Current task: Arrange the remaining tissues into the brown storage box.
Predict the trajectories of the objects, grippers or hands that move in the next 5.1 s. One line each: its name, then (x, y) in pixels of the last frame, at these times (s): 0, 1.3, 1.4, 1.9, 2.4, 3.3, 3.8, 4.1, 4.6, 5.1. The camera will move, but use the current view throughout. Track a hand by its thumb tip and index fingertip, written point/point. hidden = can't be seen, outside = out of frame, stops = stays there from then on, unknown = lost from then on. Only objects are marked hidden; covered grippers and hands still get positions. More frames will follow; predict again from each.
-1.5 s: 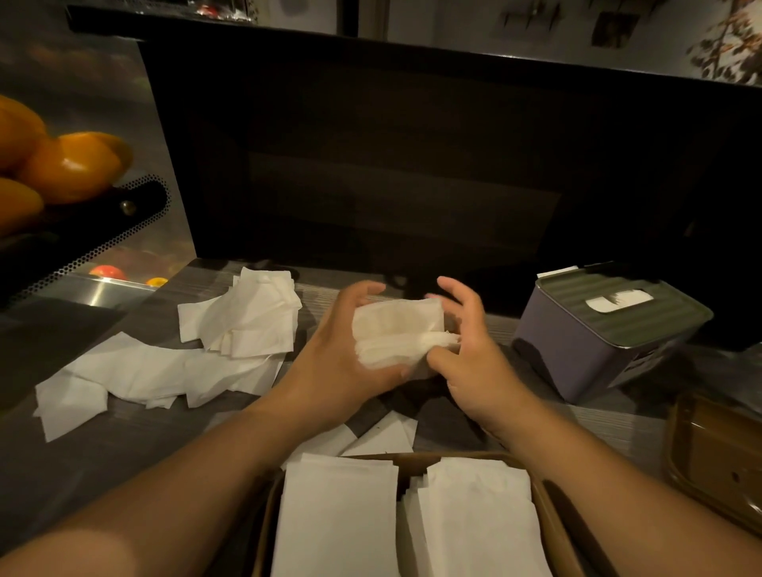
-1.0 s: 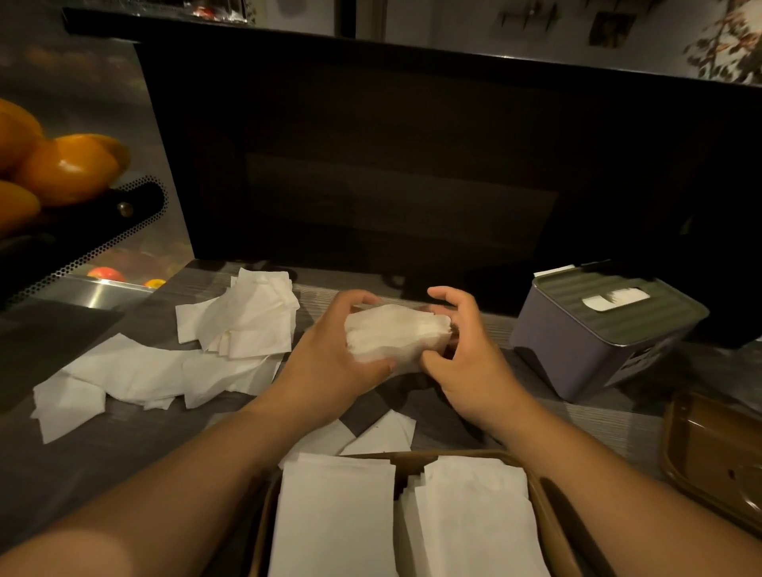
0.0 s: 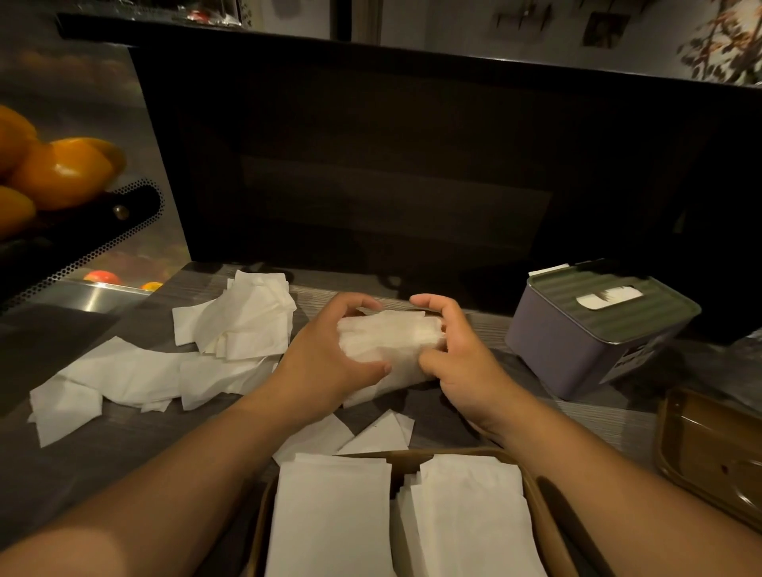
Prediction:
thick stack of white tissues: (391, 347) (280, 302) (266, 307) (188, 385) (127, 372) (95, 369) (111, 372) (117, 369) (126, 369) (137, 377)
single white tissue: (383, 435) (383, 435) (386, 430) (338, 399) (284, 352) (219, 424) (190, 364) (184, 382) stops
single white tissue: (317, 440) (317, 440) (317, 440) (317, 440) (317, 440) (280, 453) (265, 400) (258, 416) stops
small bunch of white tissues: (255, 313) (255, 313) (255, 313) (255, 313) (255, 313) (255, 313) (255, 313) (255, 313) (262, 286) (368, 288)
left hand: (395, 363)/(380, 300) (275, 281)/(302, 273) (261, 284)/(289, 275) (178, 359)/(224, 330) (123, 342)/(159, 330) (77, 337)/(123, 319) (93, 340)/(146, 324) (107, 340)/(147, 324) (113, 340)/(151, 328) (150, 339)/(164, 329)
right hand: (408, 360)/(408, 296) (376, 419)/(354, 391) (376, 446)/(345, 417) (337, 384)/(328, 387) (306, 306)/(295, 311) (266, 402)/(271, 386) (258, 352)/(236, 310) (266, 282)/(265, 259) (267, 298)/(275, 295) (384, 260)/(380, 257)

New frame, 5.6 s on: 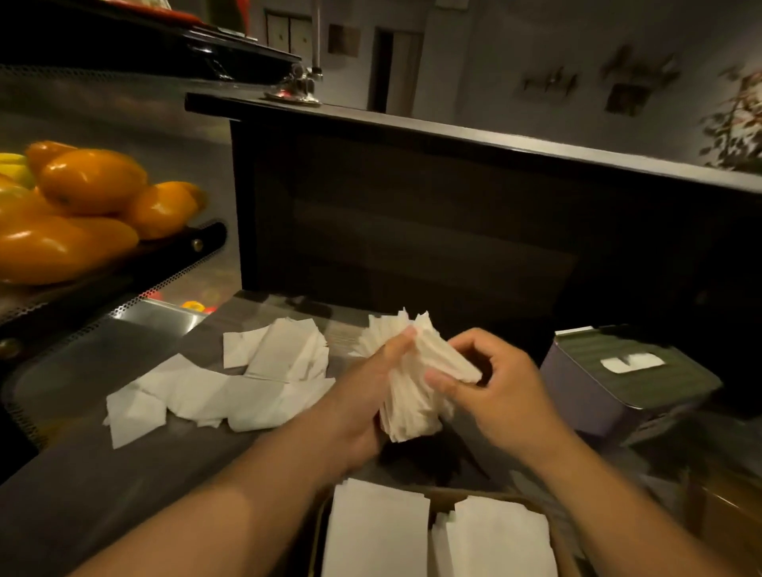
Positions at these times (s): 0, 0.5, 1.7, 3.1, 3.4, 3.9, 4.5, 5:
thick stack of white tissues: (402, 383) (405, 376) (420, 424) (426, 401) (430, 397) (426, 399) (442, 416) (440, 378)
small bunch of white tissues: (443, 353) (486, 322) (456, 362) (462, 359) (487, 329) (448, 363) (450, 422) hidden
left hand: (419, 329)/(426, 342) (400, 337)/(408, 336) (432, 357)/(457, 363) (447, 410)/(453, 360) (447, 418)/(452, 361) (444, 400)/(450, 356) (452, 388)/(476, 387) (437, 403)/(431, 332)
right hand: (424, 370)/(430, 354) (506, 302)/(496, 297) (476, 329)/(461, 321) (477, 328)/(462, 321) (510, 308)/(497, 298) (459, 334)/(452, 326) (446, 398)/(427, 356) (451, 405)/(457, 336)

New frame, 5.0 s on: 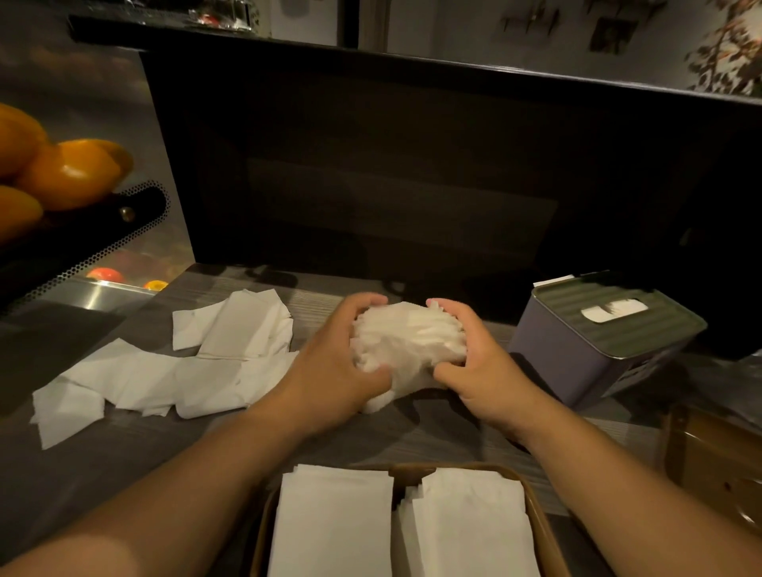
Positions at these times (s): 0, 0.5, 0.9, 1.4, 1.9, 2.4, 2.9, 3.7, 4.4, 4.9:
thick stack of white tissues: (407, 343) (394, 355) (406, 353) (395, 351) (401, 350) (412, 361) (414, 354) (411, 370) (371, 334) (379, 339)
left hand: (404, 370)/(393, 292) (425, 400)/(404, 310) (422, 395)/(408, 320) (421, 383)/(402, 327) (414, 372)/(398, 330) (411, 399)/(415, 333) (422, 404)/(406, 309) (340, 278)/(415, 340) (369, 307)/(406, 315) (381, 336)/(399, 319)
right hand: (423, 369)/(425, 295) (410, 378)/(382, 353) (432, 364)/(419, 293) (421, 358)/(408, 344) (416, 364)/(410, 325) (420, 402)/(420, 289) (427, 391)/(419, 315) (439, 371)/(422, 290) (402, 357)/(385, 315) (488, 254)/(470, 238)

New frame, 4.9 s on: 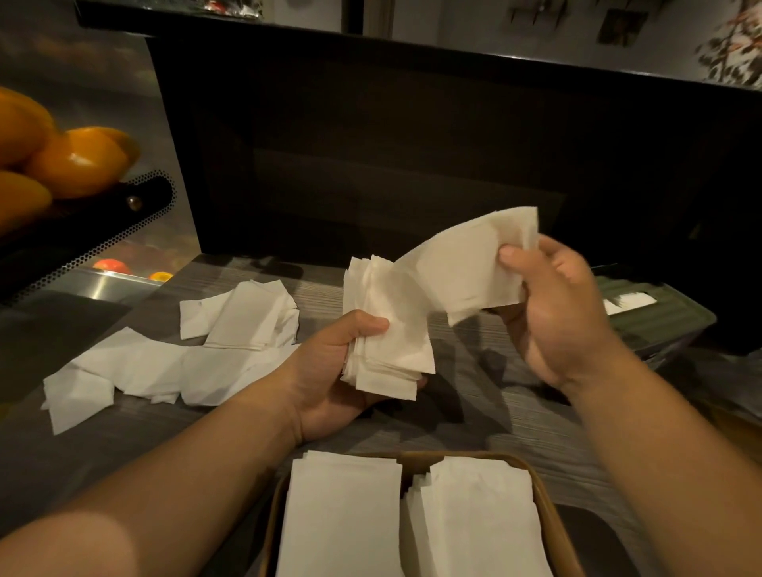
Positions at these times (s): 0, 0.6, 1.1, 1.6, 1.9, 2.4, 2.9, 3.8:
thick stack of white tissues: (387, 330) (404, 355) (401, 337) (391, 326) (395, 333) (391, 334) (396, 331) (386, 321)
left hand: (389, 326)/(407, 310) (409, 369)/(442, 345) (397, 354)/(430, 326) (386, 342)/(412, 303) (393, 327)/(422, 302) (401, 333)/(423, 306) (390, 331)/(412, 299) (388, 318)/(405, 291)
right hand: (498, 244)/(481, 228) (510, 233)/(489, 236) (453, 288)/(454, 258) (415, 308)/(436, 238) (426, 309)/(427, 282) (488, 238)/(495, 222) (409, 305)/(446, 278) (544, 214)/(505, 205)

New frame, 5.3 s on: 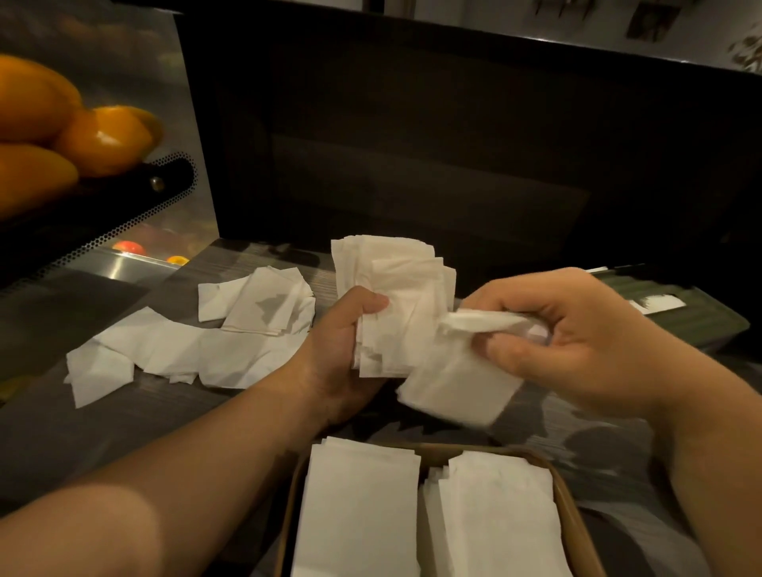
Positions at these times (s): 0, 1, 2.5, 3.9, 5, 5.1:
thick stack of white tissues: (395, 306) (416, 322) (424, 333) (477, 441) (492, 535) (498, 535)
left hand: (400, 304)/(411, 278) (400, 295)/(422, 283) (426, 364)/(413, 305) (548, 546)/(533, 509) outside/(505, 555) outside/(500, 551)
right hand: (475, 345)/(449, 339) (435, 294)/(436, 296) (430, 373)/(440, 292) (504, 393)/(502, 308) outside/(479, 480) outside/(474, 490)

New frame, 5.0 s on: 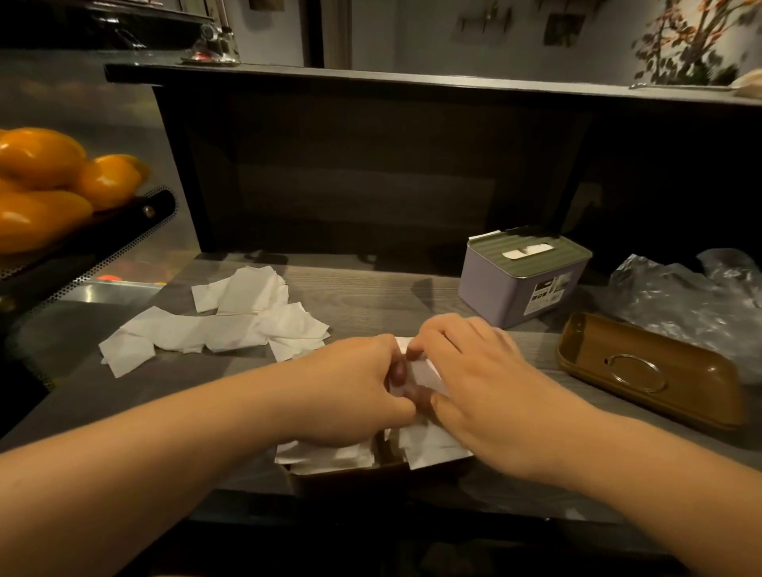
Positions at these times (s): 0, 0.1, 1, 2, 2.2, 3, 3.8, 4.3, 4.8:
thick stack of white tissues: (423, 404) (427, 404) (436, 379) stops
loose overlapping white tissues: (164, 333) (164, 333) hidden (246, 309) (222, 287) (251, 284) (360, 269) (354, 274) (355, 267)
small pile of folded white tissues: (286, 327) (286, 327) hidden (272, 278) (253, 269) (310, 258) (392, 278) (422, 236) (387, 274)
left hand: (419, 406)/(412, 384) (419, 408)/(410, 384) (283, 279)/(279, 285) (219, 320)/(228, 321) (187, 290)/(201, 292) (238, 285)/(249, 273) (358, 260)/(368, 258) (342, 262)/(349, 254) (356, 261)/(366, 255)
right hand: (410, 392)/(394, 348) (416, 417)/(394, 357) (299, 305)/(304, 292) (275, 266)/(275, 270) (257, 264)/(253, 266) (314, 273)/(303, 252) (386, 263)/(376, 264) (430, 234)/(428, 225) (391, 260)/(390, 253)

